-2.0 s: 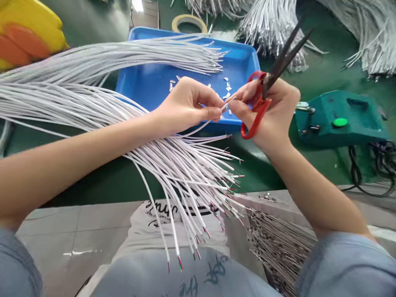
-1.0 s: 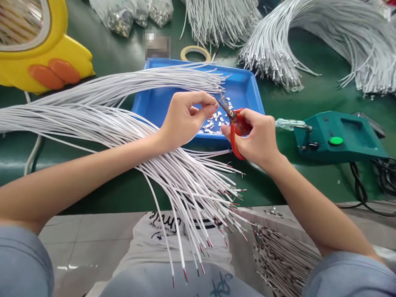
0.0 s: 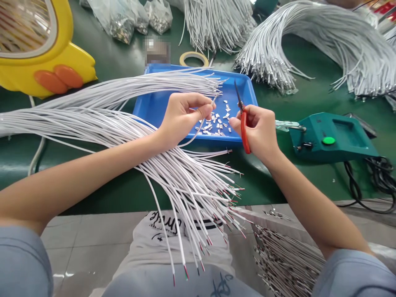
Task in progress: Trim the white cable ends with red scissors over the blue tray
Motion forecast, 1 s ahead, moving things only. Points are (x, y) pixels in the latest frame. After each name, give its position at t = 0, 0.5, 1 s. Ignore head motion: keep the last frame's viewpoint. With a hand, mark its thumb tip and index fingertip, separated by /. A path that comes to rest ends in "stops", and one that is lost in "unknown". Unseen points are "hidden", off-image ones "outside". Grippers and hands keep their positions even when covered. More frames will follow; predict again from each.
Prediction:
red-handled scissors: (242, 111) (262, 110) (258, 114)
white cable: (197, 134) (206, 139) (205, 139)
left hand: (217, 106)/(215, 113) (225, 130)/(224, 132) (226, 133)/(221, 132)

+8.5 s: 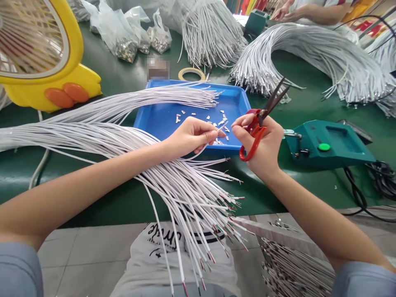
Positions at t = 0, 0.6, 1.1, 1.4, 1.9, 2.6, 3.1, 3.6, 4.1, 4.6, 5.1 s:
red-handled scissors: (261, 118) (250, 127) (248, 128) (249, 127) (232, 128) (254, 119) (250, 124) (240, 126) (243, 125) (228, 126) (224, 129)
white cable: (203, 149) (202, 154) (202, 155) (202, 155) (199, 147) (206, 151) (205, 152) (202, 156) (203, 155) (195, 144) (194, 147)
left hand: (228, 134)/(221, 144) (230, 147)/(216, 149) (225, 149)/(213, 149) (225, 149)/(214, 149) (219, 124)/(220, 127) (218, 142)/(223, 148) (221, 142)/(220, 146) (220, 148)/(216, 149) (222, 148)/(215, 146) (209, 114)/(210, 121) (215, 123)/(216, 129)
right hand: (231, 126)/(242, 129) (222, 134)/(235, 137) (221, 136)/(234, 137) (222, 137)/(235, 137) (216, 135)/(226, 135) (228, 130)/(236, 129) (224, 135)/(234, 135) (216, 137)/(228, 137) (219, 136)/(229, 136) (214, 136)/(224, 137) (213, 140)/(223, 138)

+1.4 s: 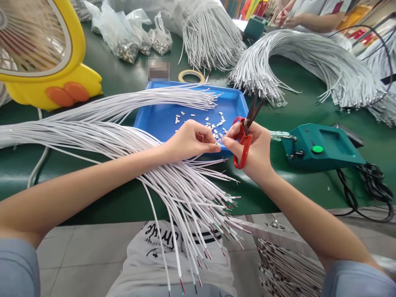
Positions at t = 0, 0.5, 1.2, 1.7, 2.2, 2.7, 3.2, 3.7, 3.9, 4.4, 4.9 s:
red-handled scissors: (246, 129) (229, 130) (250, 121) (246, 125) (237, 127) (240, 127) (226, 128) (222, 130) (222, 130) (223, 133) (239, 119)
white cable: (200, 155) (197, 147) (205, 151) (203, 152) (200, 156) (201, 155) (194, 144) stops
left hand: (223, 150)/(212, 149) (217, 126)/(218, 129) (216, 142)/(221, 149) (219, 143)/(218, 147) (218, 149)/(214, 149) (220, 149)/(213, 147) (207, 115)/(208, 122) (213, 124)/(214, 130) (213, 125)/(214, 131) (213, 125)/(215, 130) (209, 116)/(210, 121)
right hand: (220, 138)/(232, 138) (214, 136)/(224, 136) (225, 132)/(234, 130) (222, 136)/(231, 136) (214, 138)/(226, 138) (217, 136)/(227, 137) (212, 137)/(222, 137) (211, 140)/(221, 139) (212, 140)/(221, 139) (212, 140)/(220, 142) (223, 128)/(232, 131)

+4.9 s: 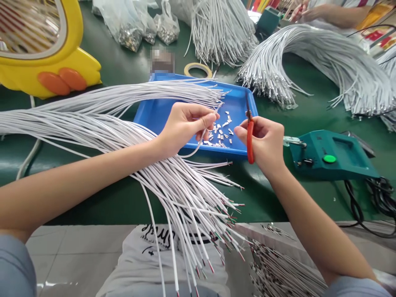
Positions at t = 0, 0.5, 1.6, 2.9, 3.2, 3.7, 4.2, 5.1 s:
red-handled scissors: (250, 120) (269, 126) (266, 130) (266, 113) (275, 110) (280, 105) (276, 108) (277, 109)
white cable: (199, 146) (206, 156) (210, 161) (204, 154) (197, 160) hidden hidden hidden
left hand: (218, 115)/(218, 121) (227, 143)/(228, 149) (230, 154)/(226, 158) (232, 140)/(225, 140) (235, 156)/(241, 145) (207, 126)/(212, 128) (165, 94)/(166, 94) (165, 86)/(163, 95)
right hand: (231, 129)/(240, 133) (236, 135)/(247, 135) (228, 145)/(243, 142) (246, 120)/(253, 122) (252, 115)/(258, 118) (257, 111)/(261, 115) (253, 114)/(258, 118) (256, 112)/(261, 117)

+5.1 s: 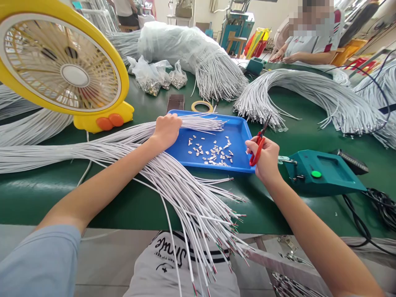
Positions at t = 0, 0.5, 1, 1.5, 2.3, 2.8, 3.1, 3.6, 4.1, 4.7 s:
red-handled scissors: (260, 138) (261, 138) (249, 145) (245, 153) (248, 150) (239, 150) (252, 148) (246, 148) (241, 148) (231, 155)
white cable: (176, 122) (197, 126) (209, 167) (210, 165) (208, 163) (209, 160) (210, 162) (210, 163) (210, 158) (207, 154)
left hand: (179, 123)/(176, 128) (198, 128)/(198, 131) (229, 170)/(225, 176) (225, 164)/(224, 166) (222, 163)/(224, 163) (221, 159)/(223, 160) (223, 162)/(223, 161) (222, 163)/(222, 162) (222, 158)/(223, 158) (221, 154)/(223, 153)
right hand: (245, 140)/(250, 144) (247, 141)/(250, 144) (231, 152)/(236, 150) (226, 159)/(234, 158) (229, 156)/(236, 157) (226, 155)/(233, 161) (229, 158)/(239, 158) (225, 159)/(234, 158) (226, 155)/(234, 159) (227, 163)/(235, 163)

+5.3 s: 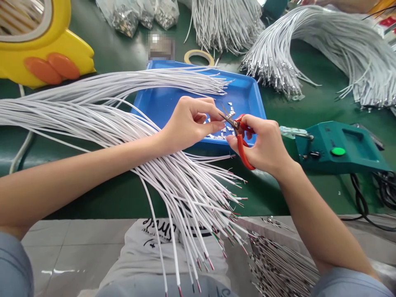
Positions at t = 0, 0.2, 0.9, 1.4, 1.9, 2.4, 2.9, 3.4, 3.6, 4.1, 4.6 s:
red-handled scissors: (238, 127) (236, 128) (282, 114) (275, 118) (275, 115) (271, 123) (261, 113) (281, 106) (275, 114) (265, 109) (276, 114)
white cable: (205, 124) (205, 124) (214, 137) (215, 138) (213, 137) (212, 136) (213, 135) (212, 133) (213, 134) (215, 139) (214, 133)
left hand: (227, 126)/(229, 125) (226, 125)/(227, 126) (229, 136)/(230, 138) (229, 139)/(232, 140) (228, 139)/(227, 139) (227, 137)/(226, 136) (228, 135)/(232, 138) (230, 135)/(229, 133) (230, 135)/(228, 134) (230, 141)/(227, 143) (232, 132)/(227, 133)
right hand: (228, 138)/(243, 138) (228, 139)/(240, 139) (239, 130)/(253, 128) (234, 133)/(250, 132) (239, 127)/(248, 129) (235, 131)/(249, 132) (241, 120)/(247, 119) (245, 117)/(254, 120) (237, 130)/(249, 130) (232, 138)/(245, 136) (235, 130)/(252, 132)

